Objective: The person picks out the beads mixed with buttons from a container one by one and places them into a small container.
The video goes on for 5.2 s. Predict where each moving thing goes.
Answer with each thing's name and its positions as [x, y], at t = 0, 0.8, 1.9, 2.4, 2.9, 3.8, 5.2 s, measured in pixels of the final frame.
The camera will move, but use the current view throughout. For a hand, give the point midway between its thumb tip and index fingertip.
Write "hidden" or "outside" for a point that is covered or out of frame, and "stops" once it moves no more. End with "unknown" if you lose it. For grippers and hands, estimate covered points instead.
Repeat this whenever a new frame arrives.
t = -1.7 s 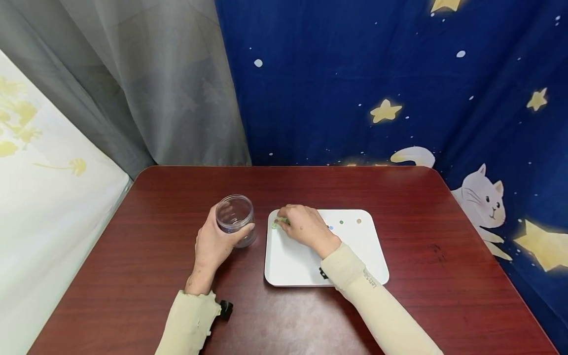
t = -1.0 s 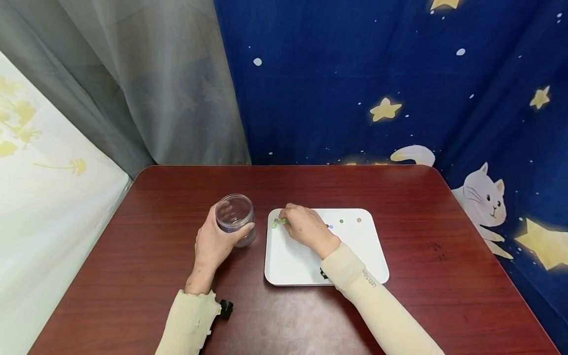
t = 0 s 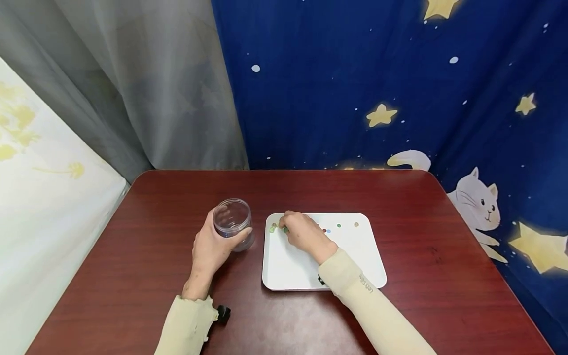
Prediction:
small green bead: [285, 230] [283, 227] [283, 225] [283, 224] [282, 222] [279, 218] [275, 214]
right hand: [278, 230] [278, 228] [277, 227] [276, 226] [275, 224] [273, 220] [267, 217]

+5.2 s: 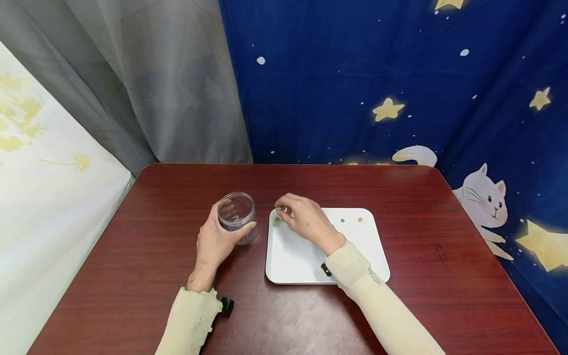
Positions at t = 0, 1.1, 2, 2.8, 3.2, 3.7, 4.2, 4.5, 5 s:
small green bead: [279, 209] [274, 207] [271, 207] [268, 206] [268, 206] [266, 206] [265, 205] stops
right hand: [271, 211] [267, 211] [264, 210] [261, 209] [261, 208] [260, 209] [257, 208] stops

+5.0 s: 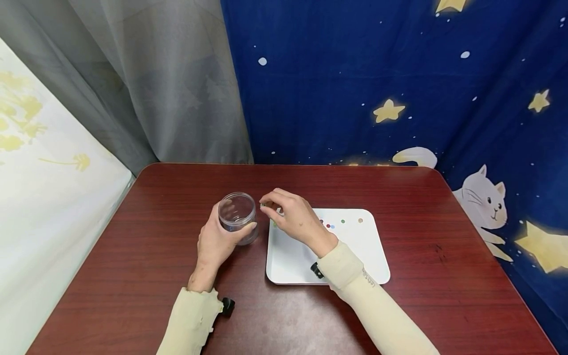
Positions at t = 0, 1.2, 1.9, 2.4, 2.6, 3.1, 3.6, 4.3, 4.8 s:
small green bead: [263, 204] [258, 203] [255, 204] [252, 203] [251, 204] hidden hidden hidden hidden
right hand: [255, 208] [250, 208] [247, 208] [245, 207] [244, 206] [244, 208] [245, 209] [248, 208] [251, 209]

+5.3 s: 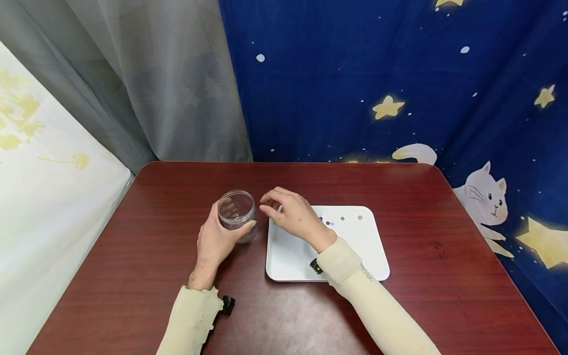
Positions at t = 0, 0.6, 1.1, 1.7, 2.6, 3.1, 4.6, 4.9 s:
right hand: [256, 207] [262, 210] [267, 211] [273, 213] [279, 212] [282, 213] [298, 216] [297, 218]

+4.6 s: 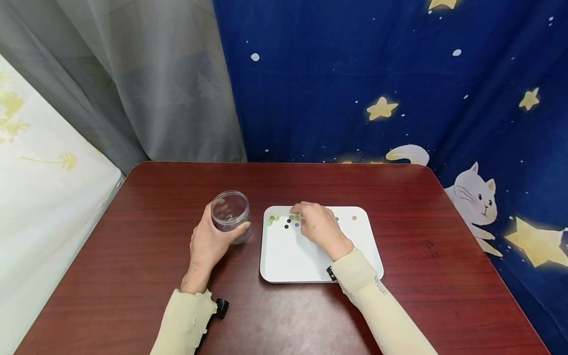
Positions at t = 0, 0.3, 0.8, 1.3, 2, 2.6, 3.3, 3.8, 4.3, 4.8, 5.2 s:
small pale yellow-green bead: [297, 218] [297, 218] [297, 218] [297, 218] [298, 221] [299, 219] [295, 218] [292, 215] [289, 212] [285, 211] [284, 211]
right hand: [293, 217] [292, 218] [293, 221] [294, 222] [292, 223] [292, 222] [288, 220] [286, 217] [282, 215] [278, 215] [277, 215]

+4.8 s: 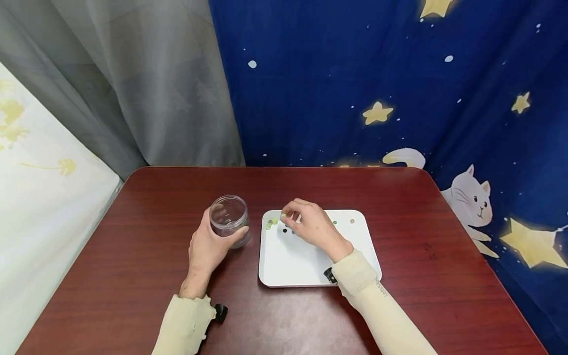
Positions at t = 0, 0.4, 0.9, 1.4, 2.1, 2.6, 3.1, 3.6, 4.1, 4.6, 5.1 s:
small pale yellow-green bead: [283, 215] [282, 215] [283, 214] [281, 213] [277, 211] [273, 211] [269, 211] [267, 210] [264, 210] stops
right hand: [277, 219] [275, 219] [276, 217] [274, 216] [271, 215] [266, 215] [262, 214] [261, 213] [258, 214] stops

